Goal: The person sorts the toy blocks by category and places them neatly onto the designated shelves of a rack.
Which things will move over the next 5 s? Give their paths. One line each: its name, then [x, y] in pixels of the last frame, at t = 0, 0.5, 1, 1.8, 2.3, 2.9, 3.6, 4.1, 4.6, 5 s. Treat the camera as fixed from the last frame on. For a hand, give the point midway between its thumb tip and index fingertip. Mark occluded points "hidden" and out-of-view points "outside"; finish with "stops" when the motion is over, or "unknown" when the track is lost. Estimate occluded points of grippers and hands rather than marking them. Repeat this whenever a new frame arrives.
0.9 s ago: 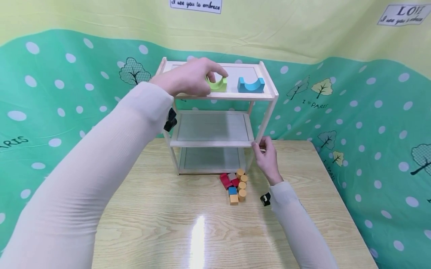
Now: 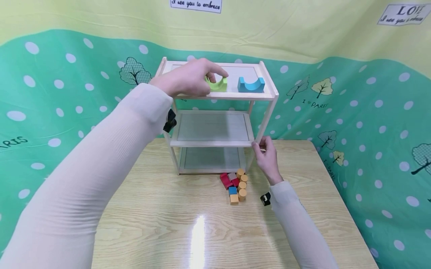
left hand: [212, 82] [210, 80] [206, 77] [192, 77] [186, 79] [197, 103] [207, 133] [211, 143] [216, 155] [221, 165]

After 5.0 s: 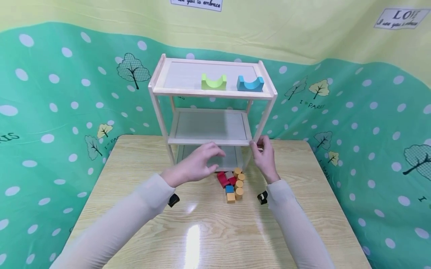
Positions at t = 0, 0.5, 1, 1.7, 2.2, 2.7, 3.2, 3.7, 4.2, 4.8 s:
left hand: [219, 163] [222, 173] [222, 177] [220, 182] [218, 179] [219, 177] [219, 178] [218, 179] [215, 179] [214, 182]

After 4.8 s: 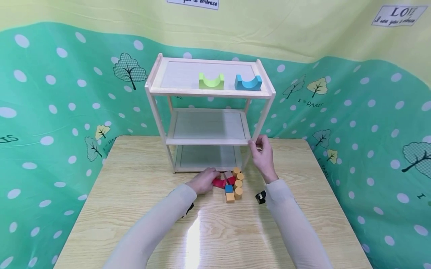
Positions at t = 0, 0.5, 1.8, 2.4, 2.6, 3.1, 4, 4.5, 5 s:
red arch block: [219, 183] [218, 184] [218, 186] [216, 186] [214, 186] [209, 186] [198, 188] [191, 180] [189, 177]
left hand: [213, 182] [213, 183] [215, 185] [214, 186] [212, 187] [208, 185] [196, 188] [189, 180] [186, 176]

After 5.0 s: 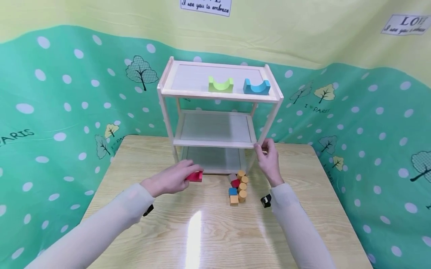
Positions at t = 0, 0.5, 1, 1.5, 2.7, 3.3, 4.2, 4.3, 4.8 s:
red arch block: [195, 177] [191, 166] [188, 155] [185, 145] [184, 105] [185, 90] [186, 84] stops
left hand: [192, 177] [188, 167] [185, 156] [184, 145] [183, 104] [182, 86] [185, 81] stops

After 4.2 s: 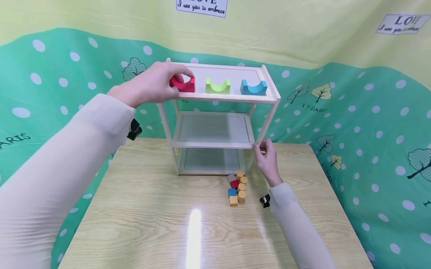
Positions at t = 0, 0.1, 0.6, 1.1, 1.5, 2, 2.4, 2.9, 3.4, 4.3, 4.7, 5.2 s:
left hand: [182, 82] [181, 83] [182, 83] [178, 79] [173, 78] [177, 95] [189, 115] [198, 134] [204, 146] [213, 166] [215, 172] [219, 180]

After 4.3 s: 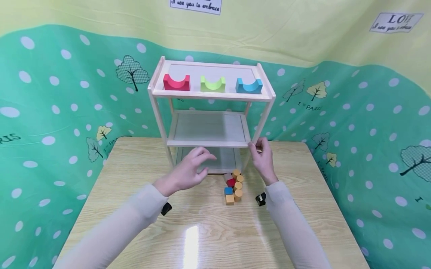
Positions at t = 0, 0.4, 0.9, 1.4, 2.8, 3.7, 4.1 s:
left hand: [208, 165] [211, 171] [215, 179] [221, 187] [228, 199] [228, 201] [227, 202]

